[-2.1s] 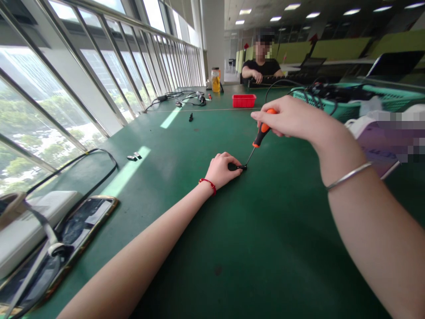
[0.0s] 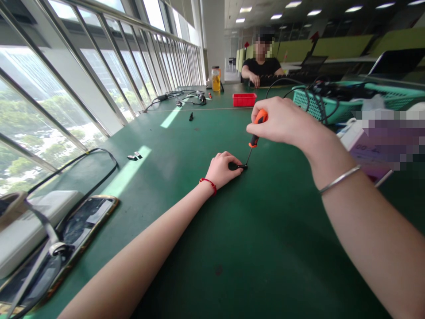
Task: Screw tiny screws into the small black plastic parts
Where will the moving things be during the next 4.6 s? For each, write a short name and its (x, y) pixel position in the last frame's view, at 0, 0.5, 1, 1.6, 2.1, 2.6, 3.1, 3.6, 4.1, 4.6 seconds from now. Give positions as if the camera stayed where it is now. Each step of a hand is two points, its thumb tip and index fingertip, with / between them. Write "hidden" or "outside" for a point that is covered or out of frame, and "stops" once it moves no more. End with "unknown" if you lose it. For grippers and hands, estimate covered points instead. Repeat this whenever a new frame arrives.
right hand: (250, 130)/(253, 127) (246, 124)/(256, 126) (249, 113)/(259, 126) (252, 122)/(254, 122) (251, 117)/(258, 126) (253, 114)/(264, 128) (256, 121)/(259, 124) (256, 118)/(259, 120) (254, 117)/(259, 125) (255, 111)/(262, 127)

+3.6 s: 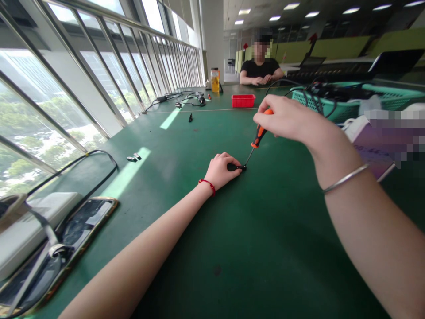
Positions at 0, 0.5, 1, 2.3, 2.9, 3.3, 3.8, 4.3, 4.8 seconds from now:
right hand: (254, 118)/(258, 120) (252, 118)/(258, 126) (254, 112)/(261, 128) (254, 113)/(263, 129) (255, 124)/(258, 124) (256, 118)/(259, 125) (254, 119)/(262, 128) (255, 116)/(267, 131) (254, 122)/(260, 130)

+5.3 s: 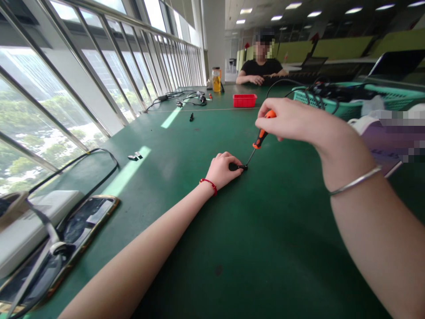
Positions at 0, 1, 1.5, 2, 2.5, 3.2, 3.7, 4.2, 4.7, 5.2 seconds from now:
orange and black screwdriver: (262, 136) (256, 142) (258, 168) (257, 161) (254, 165) (251, 170) stops
black plastic housing: (238, 167) (238, 166) (234, 161) (245, 163) (222, 162) (145, 165) (147, 163) (149, 157) (237, 176) (237, 174)
left hand: (241, 170)/(241, 168) (243, 169)/(244, 166) (239, 163)/(239, 161) (245, 155)/(246, 163) (220, 161)/(224, 163) (147, 167)/(144, 168) (148, 166)/(146, 166) (144, 159)/(147, 161) (239, 174)/(234, 180) (200, 166)/(200, 168)
right hand: (258, 123)/(259, 125) (247, 145)/(250, 151) (253, 167)/(250, 165) (249, 166)/(247, 162) (248, 169)/(243, 164) (247, 175)/(241, 172) (246, 177)/(241, 173) (245, 177)/(241, 173) (237, 182)/(236, 173) (240, 178)/(240, 174)

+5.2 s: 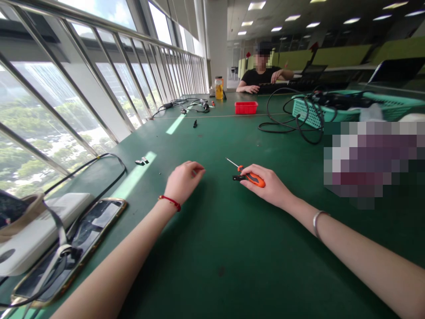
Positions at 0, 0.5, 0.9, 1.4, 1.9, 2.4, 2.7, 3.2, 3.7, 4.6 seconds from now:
black plastic housing: (239, 178) (244, 171) (244, 172) (245, 173) (243, 180) (243, 179) (244, 178) (245, 173) (242, 177) (242, 170)
left hand: (204, 171)/(203, 172) (162, 172)/(164, 176) (195, 176)/(200, 178) (167, 175)/(167, 179) (172, 169)/(174, 168) (195, 184)/(199, 187) (168, 179)/(173, 182) (171, 178)/(177, 181) (224, 188)/(232, 187) (238, 175)/(241, 171)
right hand: (242, 182)/(242, 178) (245, 175)/(247, 173) (245, 176)/(247, 173) (248, 178)/(246, 173) (247, 181)/(243, 177) (246, 180)/(243, 179) (246, 180)/(242, 177) (247, 177)/(245, 175) (245, 178)/(244, 176) (250, 169)/(246, 172)

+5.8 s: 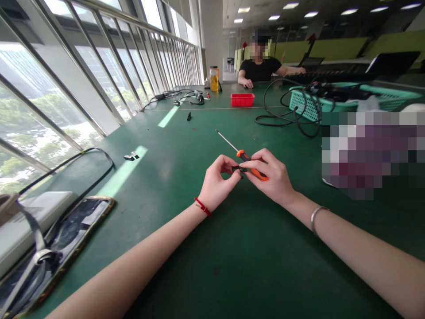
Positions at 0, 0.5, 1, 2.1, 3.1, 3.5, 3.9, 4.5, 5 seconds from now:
orange and black screwdriver: (250, 164) (253, 163) (257, 158) (246, 164) (250, 159) (247, 163) (246, 163) stops
thin black plastic piece: (238, 177) (238, 177) (238, 177) (238, 177) (237, 166) (235, 170) stops
left hand: (239, 171)/(237, 168) (216, 163)/(221, 162) (213, 174)/(215, 176) (209, 176)/(210, 181) (223, 163)/(225, 165) (231, 170)/(231, 171) stops
right hand: (247, 170)/(240, 170) (245, 167)/(244, 166) (255, 165)/(250, 161) (244, 174)/(243, 176) (244, 167)/(243, 170) (242, 170)/(241, 175) stops

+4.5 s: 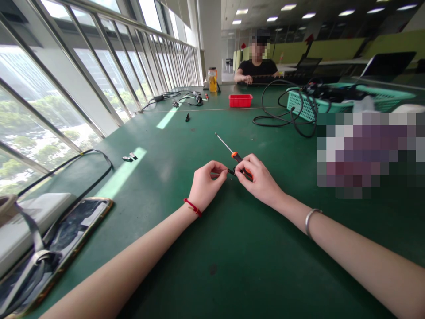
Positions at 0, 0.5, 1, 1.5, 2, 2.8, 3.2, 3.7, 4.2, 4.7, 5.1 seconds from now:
orange and black screwdriver: (241, 163) (240, 163) (241, 165) (242, 164) (242, 162) (242, 163) (243, 163) (246, 159) (252, 158) (249, 160) (243, 163)
thin black plastic piece: (232, 172) (232, 173) (232, 172) (233, 170) (231, 170) (231, 170) (234, 169) (235, 168) (235, 162) (235, 167) (236, 171)
left hand: (227, 172)/(227, 172) (230, 172)/(227, 174) (231, 171)/(227, 172) (229, 170)/(228, 173) (224, 169)/(225, 171) (226, 170)/(226, 171) (230, 169)/(229, 169) (231, 169)/(229, 171) (232, 182)/(233, 180) (233, 178)/(235, 179) (234, 174)/(233, 174)
right hand: (238, 173)/(237, 176) (238, 174)/(236, 176) (237, 174)/(237, 177) (238, 172)/(238, 176) (239, 173)/(239, 175) (237, 171)/(237, 174) (238, 171)/(237, 174) (238, 173)/(237, 171) (243, 166)/(243, 165) (240, 169)/(241, 168) (235, 176)/(235, 173)

